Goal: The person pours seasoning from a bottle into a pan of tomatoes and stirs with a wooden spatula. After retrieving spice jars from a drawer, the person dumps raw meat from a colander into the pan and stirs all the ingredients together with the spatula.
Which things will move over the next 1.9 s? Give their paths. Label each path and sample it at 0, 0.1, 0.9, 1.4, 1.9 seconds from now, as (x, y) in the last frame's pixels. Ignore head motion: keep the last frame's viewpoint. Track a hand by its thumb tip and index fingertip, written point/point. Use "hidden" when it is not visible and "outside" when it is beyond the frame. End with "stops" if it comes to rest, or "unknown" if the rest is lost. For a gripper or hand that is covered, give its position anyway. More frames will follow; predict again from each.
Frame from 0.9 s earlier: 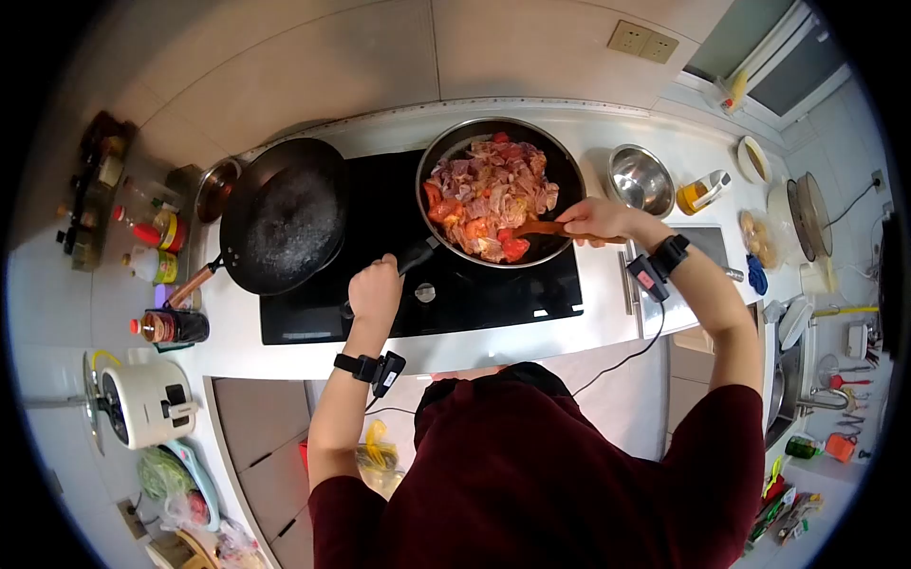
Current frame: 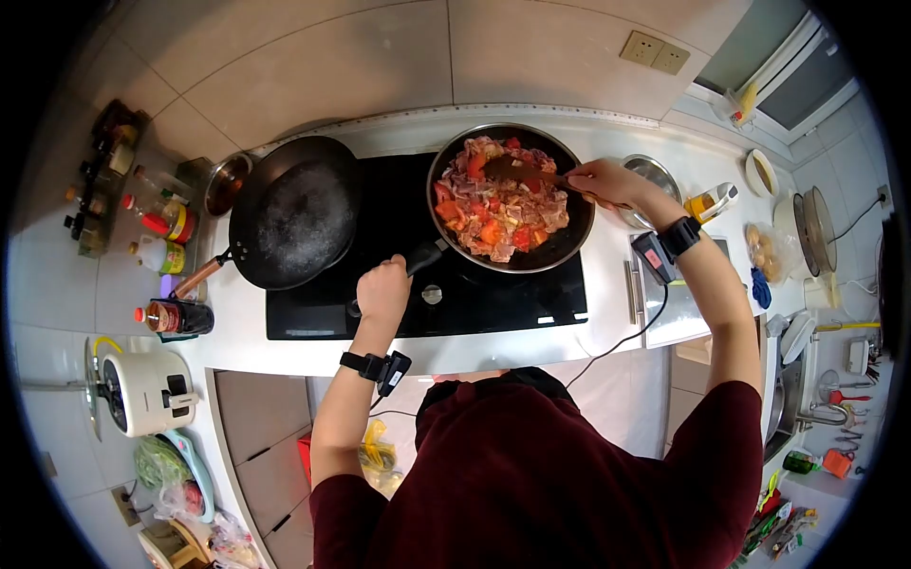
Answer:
wooden spatula: (524, 172) (523, 167) (517, 167) (494, 226) (509, 198)
right hand: (569, 179)/(569, 189) (561, 175)/(562, 178) (542, 191)/(543, 170) (548, 254)/(528, 228) (548, 227)/(541, 203)

